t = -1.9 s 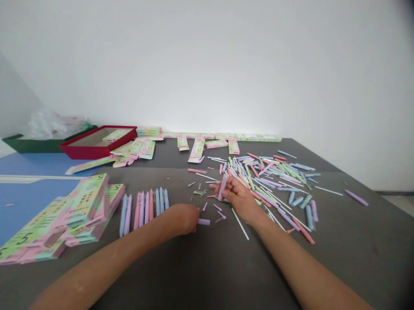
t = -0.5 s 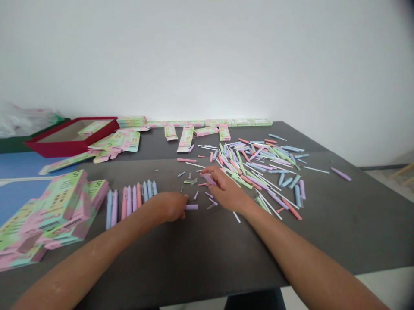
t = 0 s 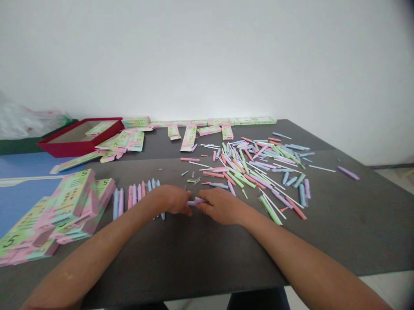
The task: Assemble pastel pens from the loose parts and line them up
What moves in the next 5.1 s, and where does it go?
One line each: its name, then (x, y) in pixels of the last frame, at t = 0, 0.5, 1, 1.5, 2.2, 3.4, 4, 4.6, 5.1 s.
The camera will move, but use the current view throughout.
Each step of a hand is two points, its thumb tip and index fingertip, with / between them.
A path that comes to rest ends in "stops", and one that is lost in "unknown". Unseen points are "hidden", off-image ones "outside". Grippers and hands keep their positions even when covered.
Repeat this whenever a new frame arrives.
purple pen top section: (193, 202) (200, 192) (199, 193) (203, 178) stops
green pen top section: hidden hidden hidden hidden hidden (190, 204) (185, 202) (180, 197) (184, 200)
left hand: (187, 215)/(188, 203) (189, 220)/(191, 203) (187, 213)/(192, 200) (189, 219)/(196, 193) (189, 223)/(198, 197) (184, 218)/(198, 189) (180, 217)/(194, 189) (176, 212)/(189, 190) (178, 215)/(189, 195)
right hand: (198, 207)/(201, 208) (198, 201)/(196, 200) (200, 200)/(192, 195) (211, 181)/(211, 174) (244, 171)/(246, 171) (247, 182)/(252, 180) (243, 187)/(244, 185) (215, 188)/(216, 187) (226, 201)/(221, 198)

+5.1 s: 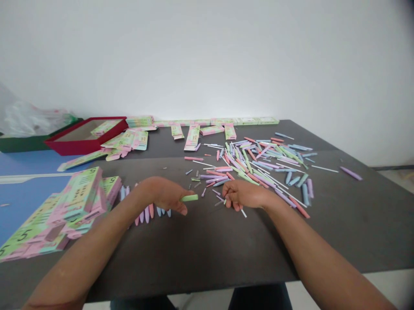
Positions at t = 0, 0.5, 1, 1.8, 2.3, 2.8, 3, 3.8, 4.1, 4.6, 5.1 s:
green pen top section: (190, 198) (192, 203) (195, 207) (196, 208) (197, 208) (195, 204) (195, 204) (196, 205) (196, 207) (197, 209) (192, 202)
small green pen plunger: (225, 201) (226, 199) (226, 196) (219, 196) (219, 197) hidden hidden hidden hidden (216, 200) (215, 194)
left hand: (184, 212)/(194, 193) (186, 217)/(195, 199) (188, 221)/(195, 204) (189, 223)/(196, 204) (189, 223)/(196, 205) (189, 219)/(195, 201) (189, 219)/(195, 199) (188, 221)/(195, 201) (188, 222)/(196, 204) (188, 225)/(197, 207) (186, 218)/(193, 205)
right hand: (230, 199)/(226, 197) (224, 197)/(225, 196) (230, 192)/(227, 193) (225, 194)/(222, 195) (224, 195)/(221, 197) (223, 196)/(220, 197) (223, 197)/(220, 197) (223, 198)/(220, 199) (223, 199)/(218, 198) (217, 204)/(214, 202) (220, 193)/(218, 193)

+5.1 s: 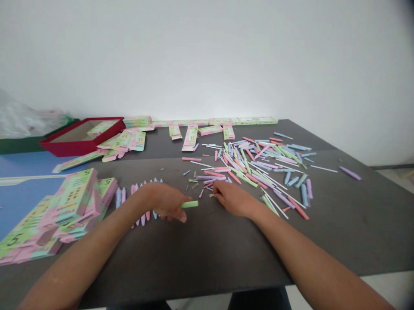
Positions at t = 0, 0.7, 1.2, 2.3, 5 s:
small green pen plunger: (213, 195) (216, 185) (216, 185) (203, 197) hidden
left hand: (182, 221)/(190, 207) (183, 223)/(190, 211) (183, 223)/(188, 215) (182, 218)/(183, 217) (192, 215)/(198, 204)
right hand: (218, 194)/(215, 195) (219, 191)/(212, 181) (220, 190)/(209, 179) (206, 197)/(201, 195) (194, 207)/(190, 194)

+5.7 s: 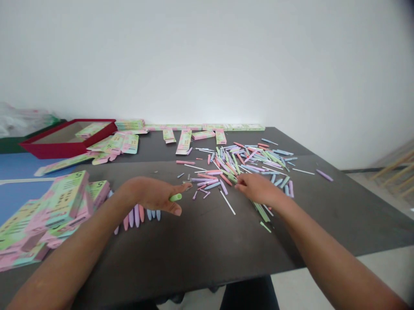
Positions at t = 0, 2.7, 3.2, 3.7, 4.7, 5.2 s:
green pen top section: (175, 197) (177, 196) (176, 197) (174, 194) (170, 187) (167, 184)
white ink refill: hidden (192, 190) (190, 193) (192, 193) (185, 181) (183, 177)
left hand: (179, 212)/(189, 183) (176, 215)/(184, 201) (175, 217)/(183, 202) unknown
right hand: (236, 186)/(239, 189) (194, 190)/(193, 189) (192, 190)/(194, 191) (187, 196)/(187, 195) (201, 186)/(202, 188) (180, 189)/(174, 189)

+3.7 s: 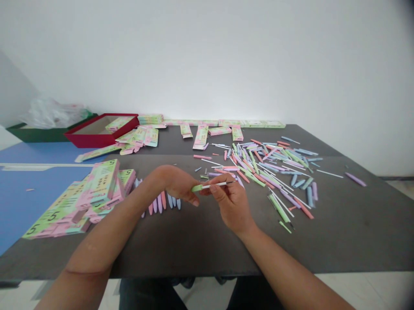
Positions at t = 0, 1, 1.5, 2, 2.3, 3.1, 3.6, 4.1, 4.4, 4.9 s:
green pen top section: (195, 185) (191, 178) (189, 175) (188, 176) (189, 174) (190, 178) stops
white ink refill: (215, 184) (205, 174) (204, 170) (204, 170) (204, 167) (206, 172) stops
right hand: (211, 187)/(210, 186) (219, 180)/(220, 182) (198, 181)/(192, 181) unknown

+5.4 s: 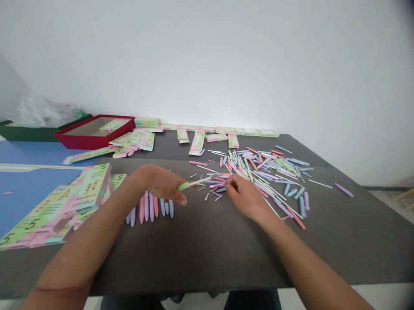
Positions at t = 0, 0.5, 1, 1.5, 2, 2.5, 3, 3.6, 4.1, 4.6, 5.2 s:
green pen top section: (184, 186) (186, 188) (186, 189) (186, 188) (185, 188) (187, 188) (185, 188) (186, 188) (188, 191) (190, 194) (191, 195)
green pen barrel: hidden hidden hidden hidden hidden (232, 170) (237, 171) (233, 174) (225, 178) (213, 188) (213, 187)
left hand: (184, 204)/(183, 199) (186, 207)/(185, 202) (184, 207)/(192, 196) (185, 205)/(188, 200) (184, 205)/(187, 202) (182, 206)/(188, 203) (185, 206)/(194, 195) (185, 206)/(188, 203) (187, 208)/(188, 205) (188, 211)/(182, 210) unknown
right hand: (226, 187)/(224, 188) (236, 190)/(238, 191) (248, 183)/(247, 185) (254, 174)/(254, 176) (240, 173)/(240, 174) (235, 167)/(236, 168) (241, 169)/(246, 166) (238, 172)/(242, 168) (230, 178)/(234, 175) (216, 189)/(219, 185) (218, 189)/(217, 184)

